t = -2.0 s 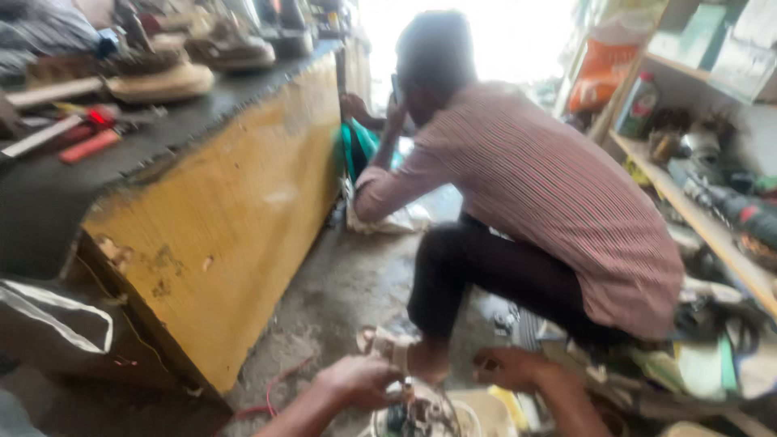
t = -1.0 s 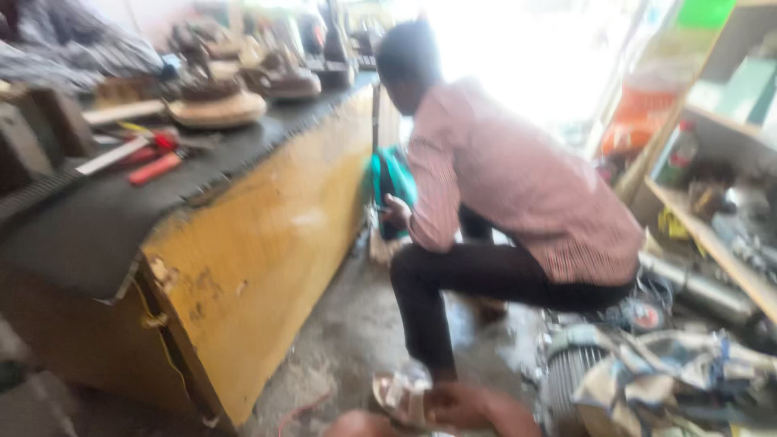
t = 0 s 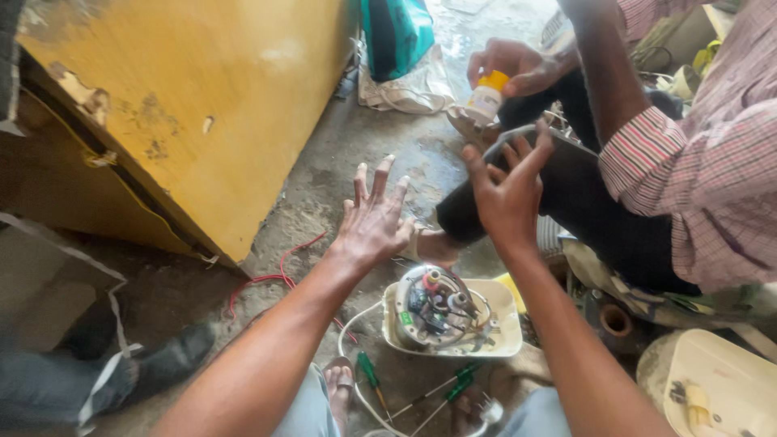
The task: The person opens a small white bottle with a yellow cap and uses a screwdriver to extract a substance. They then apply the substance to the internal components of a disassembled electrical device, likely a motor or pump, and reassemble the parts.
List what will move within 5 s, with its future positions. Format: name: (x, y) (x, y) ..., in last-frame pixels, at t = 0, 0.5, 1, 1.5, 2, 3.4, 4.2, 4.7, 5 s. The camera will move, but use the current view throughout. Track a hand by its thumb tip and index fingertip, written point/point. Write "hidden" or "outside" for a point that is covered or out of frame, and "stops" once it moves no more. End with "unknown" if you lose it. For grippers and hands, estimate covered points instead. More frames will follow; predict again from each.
small white bottle: (483, 103) (471, 184) (673, 350) (492, 331) (479, 287) (522, 357) (490, 311) (466, 286) (458, 293)
yellow bottle cap: (494, 81) (481, 163) (494, 236) (512, 330) (500, 277) (524, 347) (510, 300) (479, 280) (470, 290)
left hand: (413, 228)/(405, 180) (389, 235)/(390, 200) (369, 239)/(369, 216) (370, 235)/(375, 205) (485, 304)/(488, 236) (543, 384)/(546, 362) (516, 346)/(516, 328) (490, 300)/(477, 283) (482, 317)/(479, 295)
right hand: (468, 155)/(538, 120) (466, 170)/(511, 138) (518, 367)/(535, 313) (507, 342)/(522, 292) (485, 304)/(497, 251) (519, 332)/(559, 332) (481, 304)/(536, 300) (485, 291)/(488, 258) (489, 308)/(470, 267)

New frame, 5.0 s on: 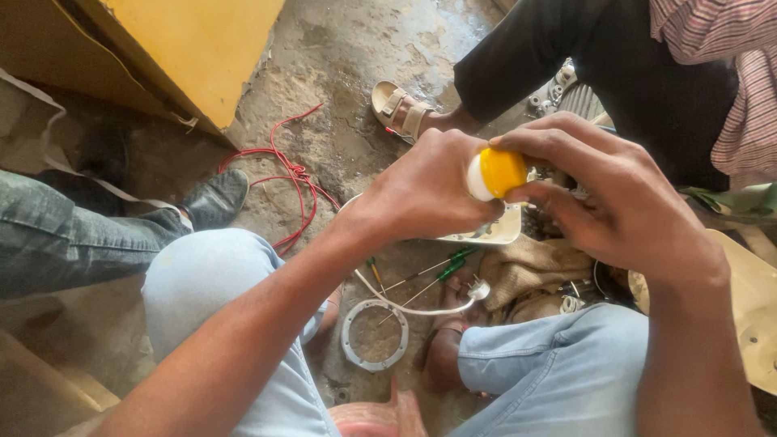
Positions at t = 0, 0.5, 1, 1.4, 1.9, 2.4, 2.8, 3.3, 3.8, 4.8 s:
small white bottle: (480, 177) (479, 168) (476, 180) (488, 181) (491, 190) (502, 169) (532, 110) (533, 82) (545, 89) (546, 88)
yellow bottle cap: (503, 170) (500, 156) (501, 176) (518, 174) (521, 183) (543, 150) (565, 66) (572, 25) (579, 34) (565, 41)
left hand: (502, 208)/(499, 184) (491, 190)/(485, 169) (492, 211)/(485, 182) (521, 204)/(494, 145) (524, 218)/(503, 173) (528, 204)/(524, 133) (561, 142)/(532, 56) (576, 103)/(534, 32) (577, 110)/outside (559, 122)/(542, 19)
right hand: (517, 196)/(503, 143) (499, 176)/(504, 138) (508, 208)/(500, 146) (517, 199)/(515, 144) (531, 214)/(520, 156) (554, 176)/(567, 137) (574, 112)/(597, 62) (588, 87)/(607, 61) (576, 94)/(603, 66) (540, 94)/(585, 69)

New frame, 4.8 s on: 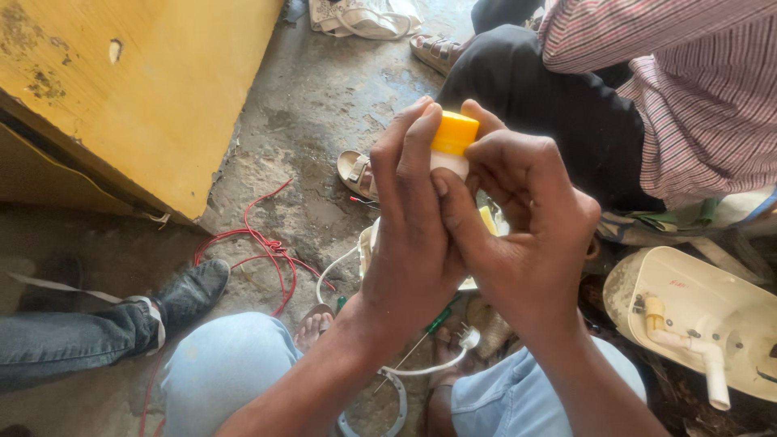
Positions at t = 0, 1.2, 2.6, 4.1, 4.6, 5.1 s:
small white bottle: (448, 168) (445, 195) (248, 206) (210, 199) (201, 189) (269, 168)
yellow bottle cap: (453, 132) (451, 148) (241, 161) (201, 166) (199, 152) (260, 129)
yellow-handled screwdriver: hidden hidden hidden outside outside (357, 305)
left hand: (469, 189)/(426, 124) (459, 204)/(414, 139) (270, 166)/(216, 142) (176, 147)/(155, 142) (201, 171)/(187, 146) (228, 132)/(250, 108)
right hand: (444, 173)/(475, 149) (453, 206)/(481, 175) (293, 69)/(293, 30) outside outside (365, 252)/(353, 253)

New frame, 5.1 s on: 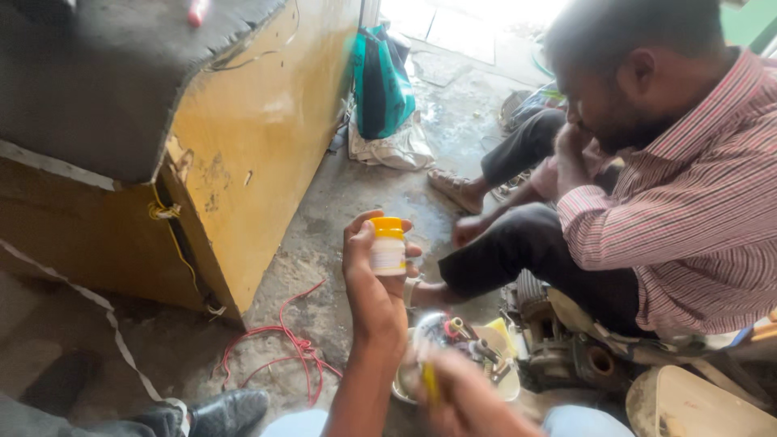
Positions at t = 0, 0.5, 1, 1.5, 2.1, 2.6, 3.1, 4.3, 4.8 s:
small white bottle: (387, 254) (441, 284) (453, 280) (469, 278) (456, 277) stops
yellow bottle cap: (386, 227) (445, 259) (454, 254) (475, 256) (459, 253) (468, 254) stops
yellow-handled screwdriver: (429, 374) (497, 296) (508, 287) (505, 296) (508, 291) (509, 295) stops
left hand: (369, 228)/(378, 212) (428, 244)/(439, 241) (437, 243)/(454, 231) (464, 245)/(469, 225) (448, 244)/(456, 226) (461, 243)/(468, 225) (454, 243)/(463, 226) (476, 270)/(477, 227) (475, 271)/(473, 225)
right hand: (438, 327)/(425, 328) (479, 291)/(490, 275) (498, 288)/(502, 273) (487, 295)/(496, 276) (493, 290)/(503, 275) (491, 297)/(490, 276) (490, 297)/(491, 277) (502, 299)/(500, 275) (499, 302)/(495, 277)

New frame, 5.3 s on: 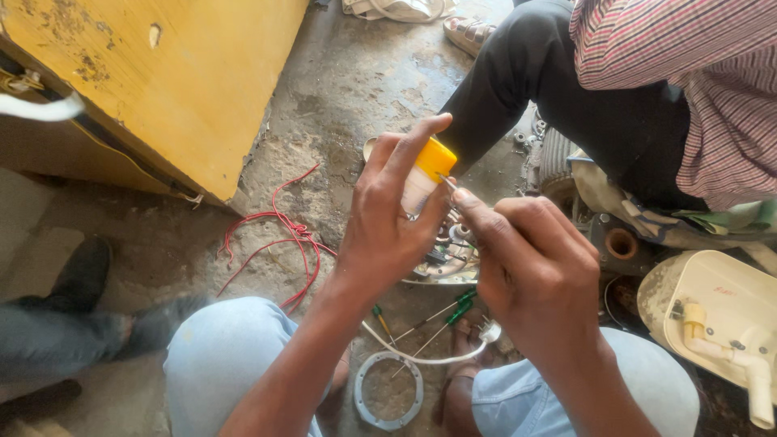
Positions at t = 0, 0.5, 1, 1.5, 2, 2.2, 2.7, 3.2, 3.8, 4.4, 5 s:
small white bottle: (416, 189) (409, 186) (427, 186) (435, 188) (438, 193) (437, 193) (450, 203) (466, 223) (476, 224) (481, 239) (460, 242)
yellow bottle cap: (436, 158) (421, 154) (438, 157) (448, 160) (453, 164) (452, 163) (469, 176) (496, 206) (506, 204) (506, 223) (484, 231)
yellow-handled screwdriver: (480, 215) (498, 228) (495, 229) (488, 225) (496, 223) (501, 227) (572, 240) (544, 215) (552, 203) (547, 219) (530, 245)
left hand: (444, 184)/(443, 110) (440, 177)/(416, 103) (449, 174)/(426, 112) (452, 186)/(442, 118) (471, 187)/(438, 131) (469, 185)/(437, 138) (486, 199)/(457, 150) (500, 236)/(480, 177) (512, 247)/(480, 161) (512, 264)/(504, 181) (491, 259)/(480, 193)
right hand: (485, 225)/(467, 195) (473, 221)/(478, 189) (476, 218)/(473, 188) (480, 218)/(474, 190) (480, 219)/(479, 185) (473, 218)/(478, 186) (529, 201)/(547, 185) (493, 205)/(504, 190) (504, 192)/(512, 195) (504, 238)/(510, 197) (481, 236)/(492, 201)

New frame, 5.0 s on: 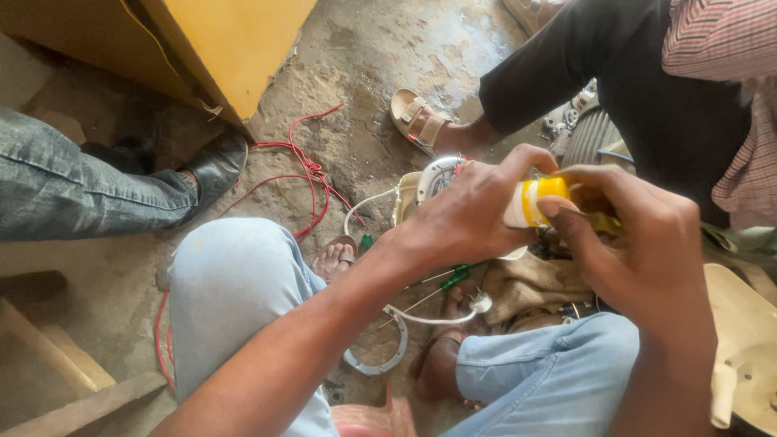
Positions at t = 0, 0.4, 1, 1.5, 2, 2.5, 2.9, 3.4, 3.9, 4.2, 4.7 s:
small white bottle: (516, 206) (513, 205) (517, 201) (522, 204) (522, 208) (526, 206) (524, 203) (520, 204) (522, 198) (523, 198) (556, 178)
yellow bottle cap: (550, 198) (550, 201) (555, 199) (556, 198) (558, 199) (586, 200) (597, 206) (553, 199) (557, 187) (557, 197) (583, 170)
yellow-handled screwdriver: (599, 220) (612, 229) (608, 220) (620, 215) (622, 237) (639, 217) (642, 214) (595, 217) (596, 205) (591, 209) (747, 248)
left hand: (541, 230)/(548, 160) (535, 238)/(553, 174) (531, 230)/(557, 166) (546, 229)/(559, 181) (553, 239)/(559, 210) (549, 236)/(550, 204) (551, 230)/(550, 199) (554, 224)/(561, 183) (558, 219)/(556, 178) (552, 211)/(547, 181) (591, 195)/(583, 164)
right hand: (546, 202)/(568, 168) (571, 224)/(549, 177) (553, 221)/(563, 173) (548, 215)/(579, 160) (594, 232)/(548, 196) (577, 232)/(591, 176) (585, 221)/(605, 179) (535, 216)/(560, 166) (555, 204)/(560, 155) (561, 211)/(560, 168) (681, 220)/(701, 217)

